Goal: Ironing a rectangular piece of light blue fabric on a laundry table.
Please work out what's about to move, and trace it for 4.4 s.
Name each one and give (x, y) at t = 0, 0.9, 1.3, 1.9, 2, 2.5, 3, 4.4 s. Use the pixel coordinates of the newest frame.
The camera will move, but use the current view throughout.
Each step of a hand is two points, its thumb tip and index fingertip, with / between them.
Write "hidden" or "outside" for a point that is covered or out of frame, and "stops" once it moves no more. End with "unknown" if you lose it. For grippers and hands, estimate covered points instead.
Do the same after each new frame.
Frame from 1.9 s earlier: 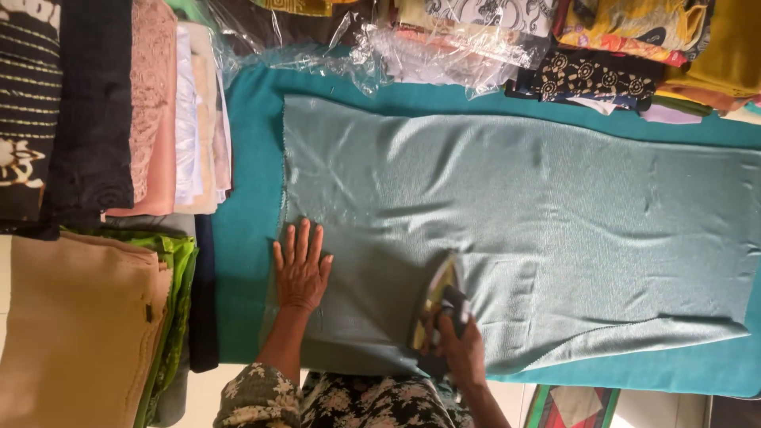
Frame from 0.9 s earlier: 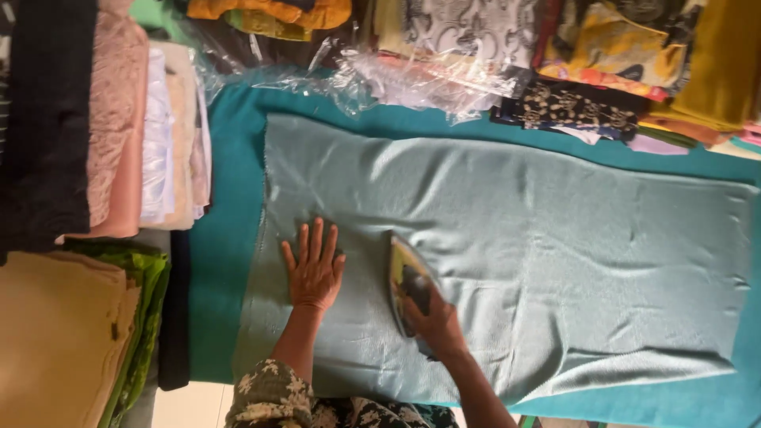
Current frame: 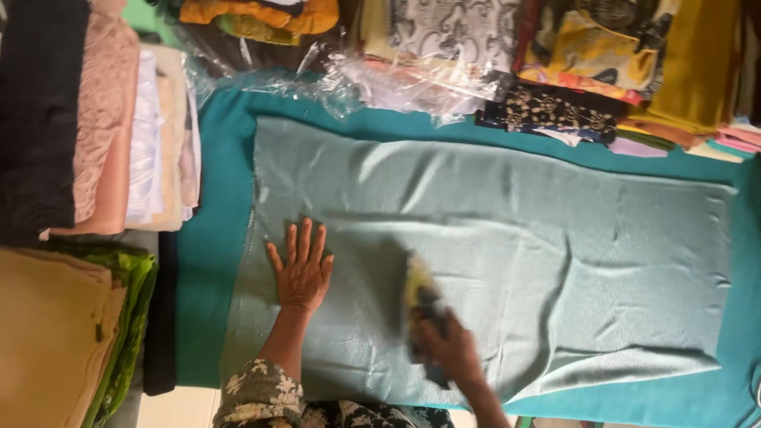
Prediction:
black and metal clothes iron: (427, 313) (484, 308) (554, 351) (505, 320) (504, 331) (482, 355) (450, 381) (397, 386)
light blue rectangular fabric: (482, 264) (479, 267) (477, 270) (473, 291) (473, 291) (475, 285) (477, 279) (462, 299)
left hand: (329, 256)/(320, 226) (327, 253)/(318, 223) (326, 257)/(316, 226) (305, 381)/(284, 370) (308, 406)/(289, 401) (338, 370)/(325, 373) (327, 361)/(318, 372) (316, 375)/(268, 363)
right hand: (426, 326)/(438, 317) (492, 307)/(493, 314) (569, 345)/(566, 343) (502, 325)/(508, 320) (500, 332)/(506, 331) (481, 363)/(486, 356) (453, 399)/(451, 376) (403, 420)/(399, 390)

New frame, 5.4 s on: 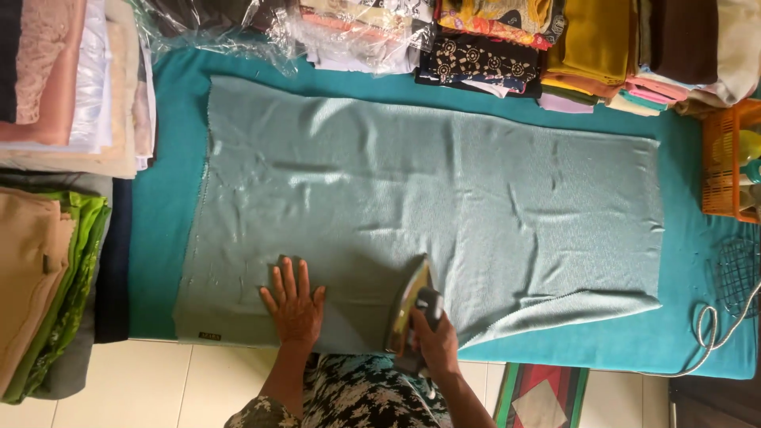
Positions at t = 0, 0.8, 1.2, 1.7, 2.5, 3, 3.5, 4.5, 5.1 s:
black and metal clothes iron: (417, 313) (443, 301) (471, 276) (487, 240) (479, 134) (419, 251) (421, 164) (379, 192) (365, 150)
light blue rectangular fabric: (430, 222) (429, 235) (429, 230) (432, 222) (419, 211) (413, 215) (407, 221) (400, 210) (377, 198)
left hand: (322, 287)/(300, 261) (343, 276)/(321, 248) (361, 262)/(349, 233) (360, 260)/(345, 231) (356, 255)/(341, 229) (330, 266)/(314, 240) (315, 266)/(293, 242) (262, 254)/(234, 235) (252, 253)/(222, 234)
right hand: (415, 313)/(417, 317) (439, 311)/(443, 307) (472, 278)/(476, 275) (490, 255)/(493, 254) (478, 132)/(484, 132) (448, 230)/(444, 215) (429, 171)/(432, 159) (394, 205)/(384, 184) (372, 168)/(376, 151)

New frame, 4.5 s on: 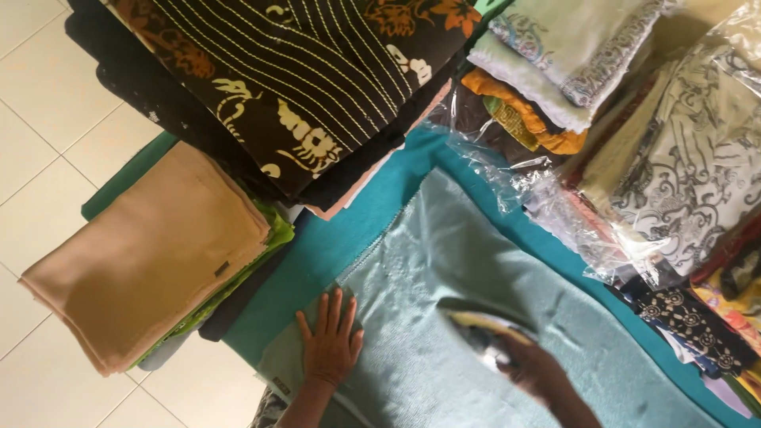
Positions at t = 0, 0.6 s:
black and metal clothes iron: (489, 338) (505, 298)
light blue rectangular fabric: (499, 374) (486, 347)
right hand: (496, 364)/(497, 333) (502, 320)/(513, 304)

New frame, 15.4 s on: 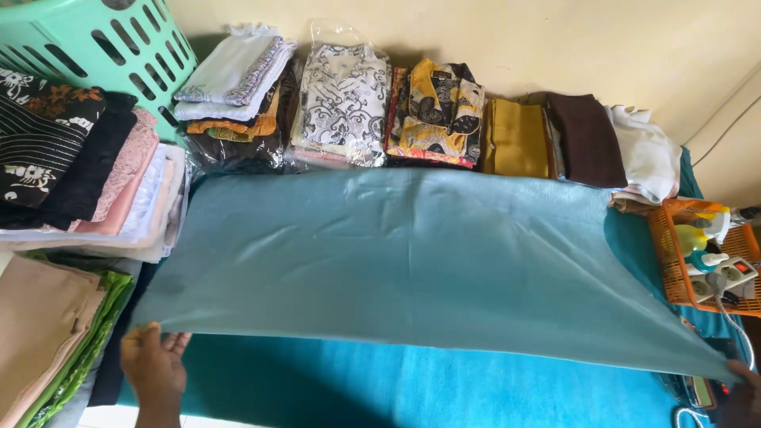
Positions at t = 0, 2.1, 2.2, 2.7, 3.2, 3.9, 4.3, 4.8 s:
light blue rectangular fabric: (410, 262) (372, 299) (379, 315) (379, 315) (379, 315) (394, 316) (394, 336) (398, 335)
left hand: (156, 323)/(151, 326) (173, 374)/(166, 365) (174, 379)/(166, 368) (211, 277)/(213, 261) (344, 228)/(351, 205) (341, 230)/(340, 220) (342, 239)/(335, 227) (342, 235)/(336, 228)
right hand: (736, 367)/(730, 358) (410, 314)/(402, 302) (391, 307)/(382, 297) (452, 288)/(451, 286) (548, 281)/(552, 267) (593, 244)/(607, 238) (583, 264)/(594, 260) (588, 263)/(598, 265)

